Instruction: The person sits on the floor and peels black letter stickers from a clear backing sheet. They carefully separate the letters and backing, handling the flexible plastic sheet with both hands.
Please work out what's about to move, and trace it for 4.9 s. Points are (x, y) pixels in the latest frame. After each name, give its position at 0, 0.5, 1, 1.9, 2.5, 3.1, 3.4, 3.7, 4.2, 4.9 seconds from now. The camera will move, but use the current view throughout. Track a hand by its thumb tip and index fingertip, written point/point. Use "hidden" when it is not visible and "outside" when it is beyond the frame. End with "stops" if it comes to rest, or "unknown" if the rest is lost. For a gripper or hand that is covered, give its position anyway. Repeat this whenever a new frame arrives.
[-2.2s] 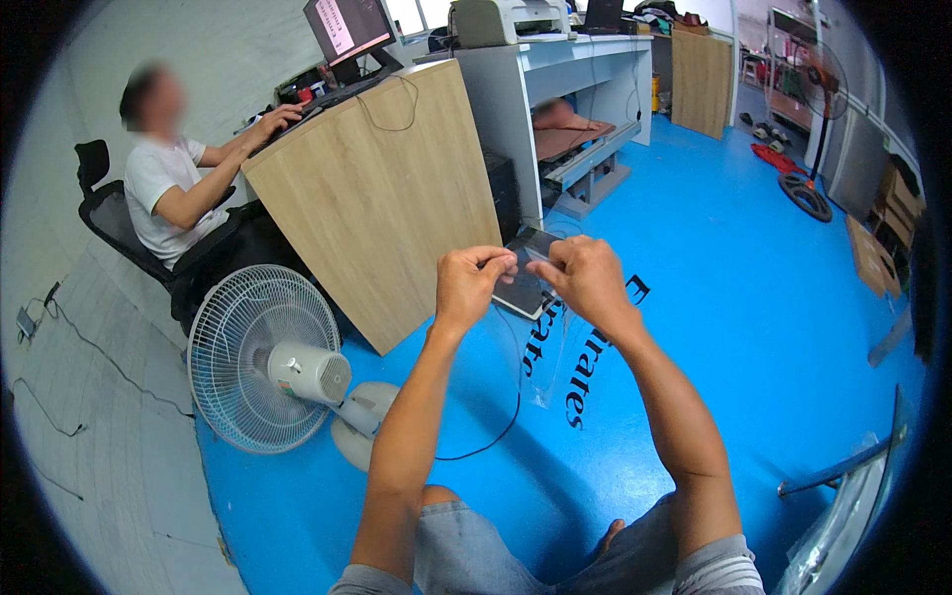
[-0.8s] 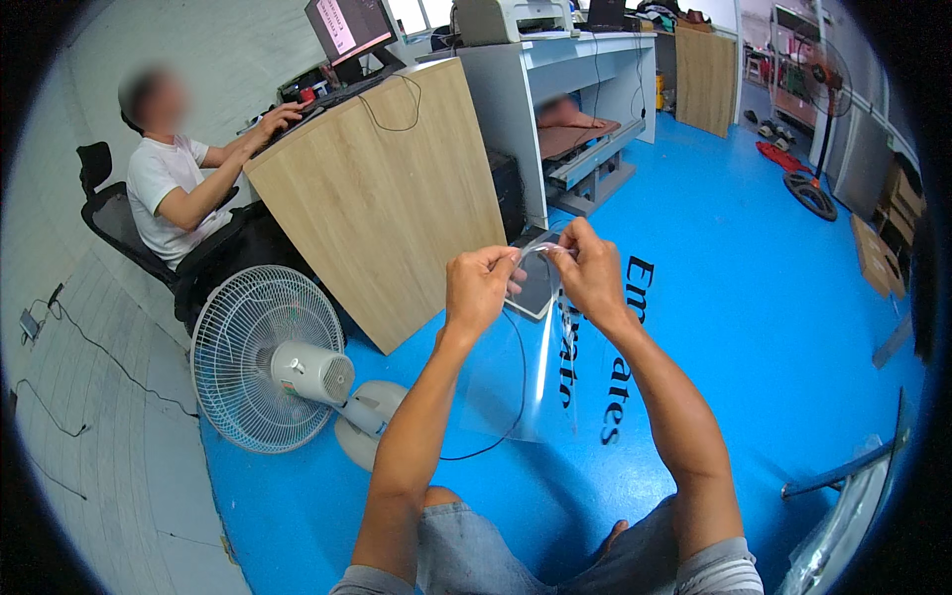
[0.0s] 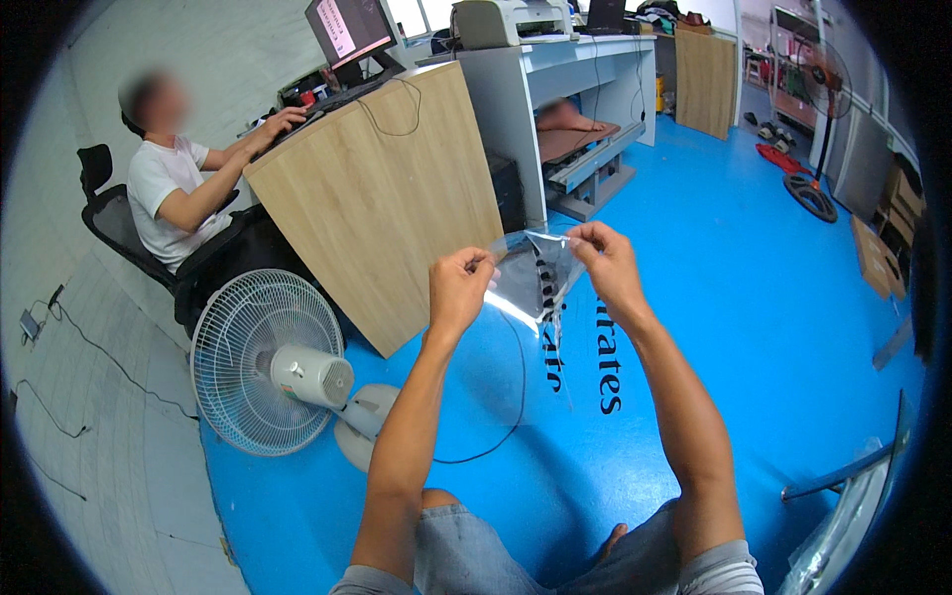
clear plastic sheet with black letter stickers: (547, 324) (545, 322) (532, 317) (553, 302) (537, 306) (530, 305) (527, 302) (530, 300) (532, 306) (525, 309)
left hand: (490, 259)/(495, 258) (512, 257)/(510, 262) (487, 242)/(493, 266) (517, 259)/(520, 248) (517, 257)/(513, 266) (502, 250)/(498, 259) (482, 243)/(481, 254) (488, 244)/(481, 250) stops
right hand: (575, 241)/(569, 243) (539, 262)/(539, 268) (555, 247)/(563, 260) (551, 248)/(568, 257) (538, 261)/(537, 267) (524, 266)/(540, 290) (536, 265)/(553, 284) (548, 260)/(559, 270) (518, 272)/(537, 275) (536, 267)/(555, 282)

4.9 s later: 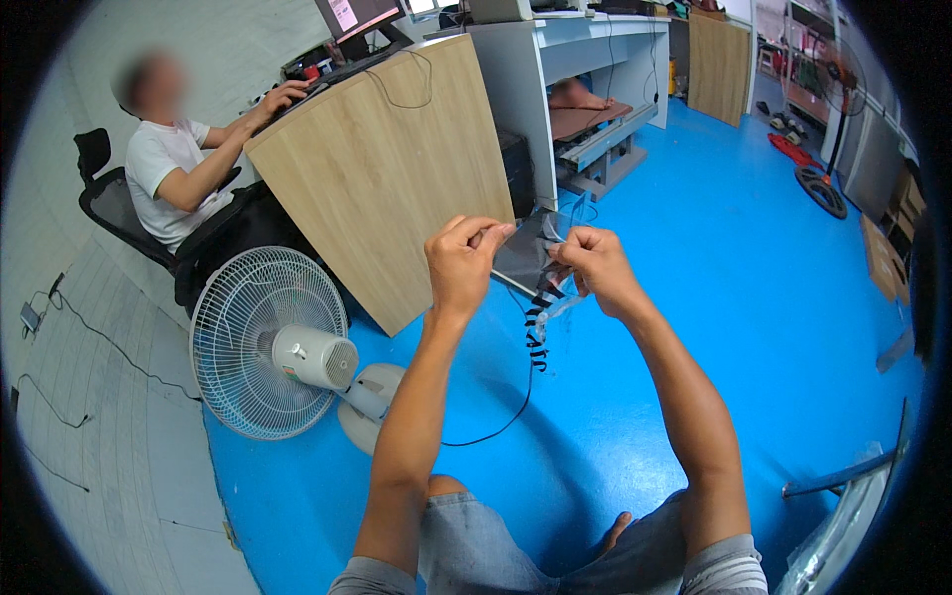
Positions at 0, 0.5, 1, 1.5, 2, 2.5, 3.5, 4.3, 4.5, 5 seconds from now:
clear plastic sheet with black letter stickers: (538, 290) (538, 289) (550, 291) (545, 285) (558, 282) (572, 300) (555, 299) (545, 301) (545, 293) (554, 276)
left hand: (506, 226)/(498, 227) (512, 228)/(503, 227) (508, 225)/(499, 228) (503, 223)/(494, 225) (526, 236)/(518, 230) (551, 259)/(542, 252) (525, 240)/(521, 248) (511, 239)/(508, 242) (505, 235)/(502, 241) (529, 243)/(523, 217)
right hand: (550, 247)/(570, 263) (548, 235)/(557, 236) (549, 235)/(575, 246) (540, 250)/(565, 252) (552, 224)/(568, 244) (551, 245)/(569, 259) (574, 225)/(568, 228) (581, 223)/(594, 221) (589, 225)/(588, 215) (563, 232)/(560, 221)

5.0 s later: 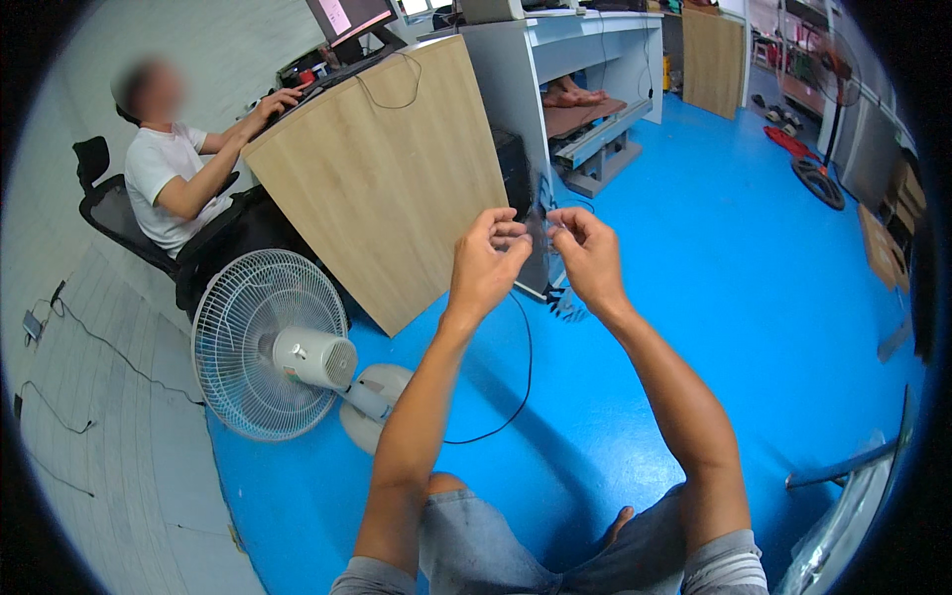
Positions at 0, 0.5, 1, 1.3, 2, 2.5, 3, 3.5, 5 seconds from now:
clear plastic sheet with black letter stickers: (547, 271) (534, 291) (538, 292) (541, 275) (563, 284) (558, 276) (553, 277) (553, 271) (568, 284)
left hand: (522, 239)/(515, 214) (512, 231)/(513, 227) (525, 227)/(524, 227) (503, 219)/(504, 223) (530, 233)/(533, 220) (537, 232)/(540, 221) (512, 220)/(520, 222) (525, 224)/(530, 225) (524, 236)/(537, 231)
right hand: (555, 227)/(552, 216) (557, 234)/(556, 237) (548, 217)/(565, 243) (567, 212)/(569, 226) (544, 220)/(555, 222) (550, 232)/(560, 238) (559, 226)/(560, 225) (542, 218)/(553, 233) (536, 228)/(547, 235)

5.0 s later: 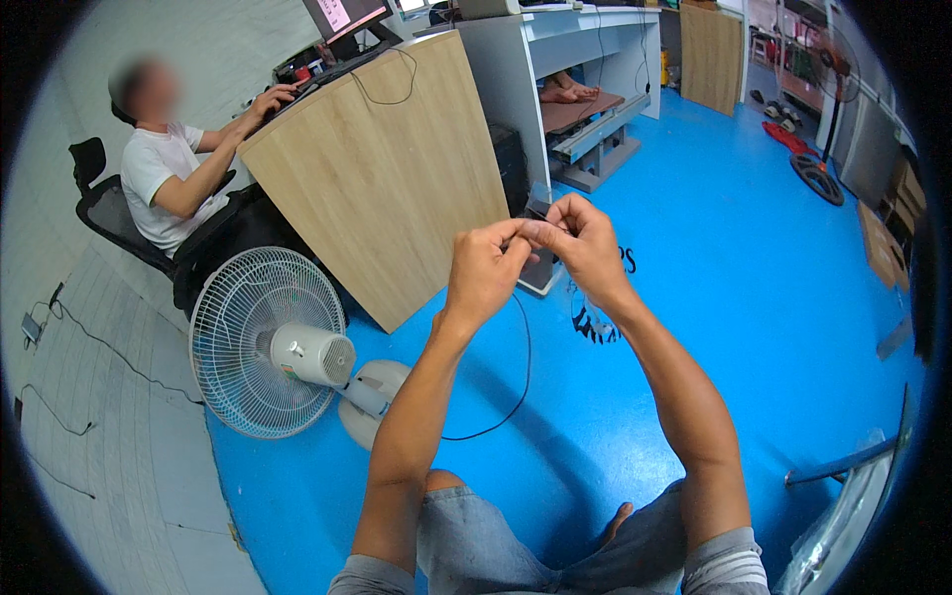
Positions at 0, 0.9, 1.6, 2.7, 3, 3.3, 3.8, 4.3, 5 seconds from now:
clear plastic sheet with black letter stickers: (568, 280) (564, 273) (557, 279) (553, 269) (561, 256) (548, 254) (552, 254) (551, 253) (541, 262)
left hand: (523, 231)/(537, 226) (522, 226)/(531, 221) (527, 230)/(533, 239) (507, 223)/(509, 230) (489, 209)/(500, 216) (503, 210)/(510, 212) (490, 204)/(501, 209) (459, 202)/(475, 209) (462, 206)/(475, 212)
right hand: (535, 223)/(547, 230) (557, 218)/(561, 211) (524, 250)/(549, 230) (565, 221)/(570, 216) (565, 210)/(562, 205) (552, 207)/(554, 202) (545, 213)/(561, 227) (567, 211)/(581, 205) (546, 237)/(567, 235)

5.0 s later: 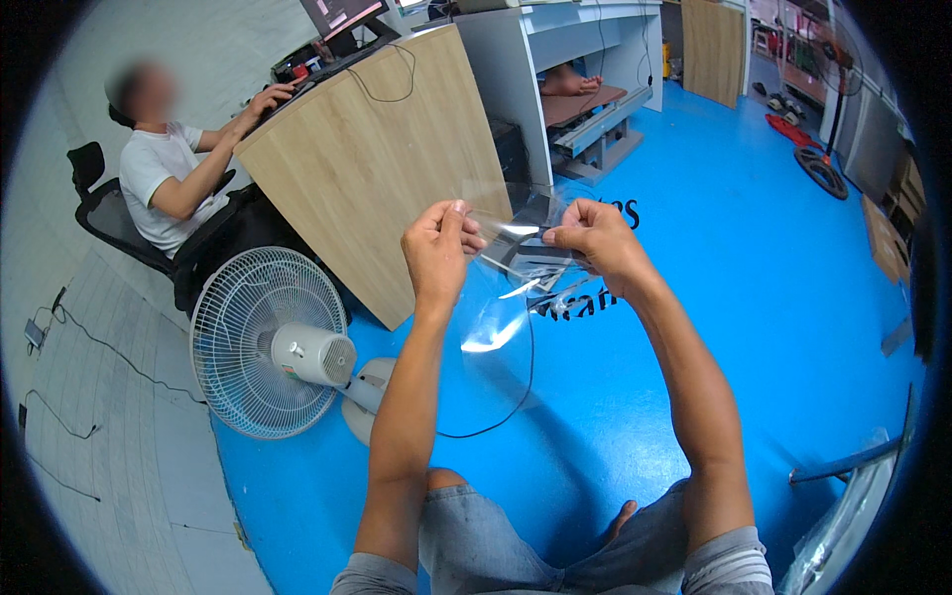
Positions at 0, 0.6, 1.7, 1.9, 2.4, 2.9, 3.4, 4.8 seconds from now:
clear plastic sheet with black letter stickers: (541, 259) (541, 243) (571, 256) (563, 251) (550, 251) (552, 250) stops
left hand: (460, 203)/(474, 209) (443, 199)/(445, 201) (525, 231)/(523, 224) (514, 226)/(505, 225) (488, 208)/(478, 225) (502, 213)/(491, 224) (515, 219)/(505, 227) (536, 236)/(536, 222)
right hand: (547, 233)/(568, 231) (576, 221)/(565, 207) (555, 216)/(581, 229) (568, 209)/(588, 222) (567, 215)/(563, 221) (550, 234)/(567, 237) (552, 225)/(583, 240) (561, 227)/(562, 228)

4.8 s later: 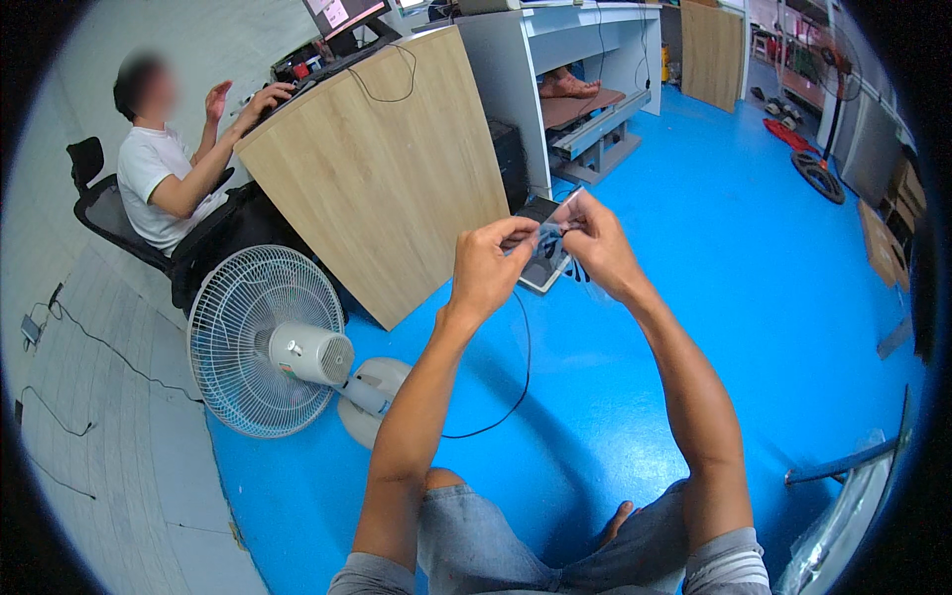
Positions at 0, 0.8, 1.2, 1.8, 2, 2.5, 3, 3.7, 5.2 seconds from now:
clear plastic sheet with black letter stickers: (556, 250) (550, 246) (550, 244) (553, 235) (551, 236) (553, 237) (549, 230) (549, 236) (535, 271)
left hand: (535, 238)/(535, 224) (528, 226)/(531, 219) (508, 216)/(519, 218) (481, 204)/(496, 207) (487, 204)/(499, 203) (486, 208)/(496, 210) (499, 212)/(509, 209) (511, 223)/(520, 220) (517, 242)/(511, 235)
right hand: (559, 229)/(560, 230) (565, 219)/(558, 222) (551, 228)/(574, 243) (590, 197)/(601, 214) (568, 206)/(564, 209) (557, 215)/(580, 237) (546, 225)/(570, 219) (560, 218)/(565, 213) (537, 242)/(547, 236)

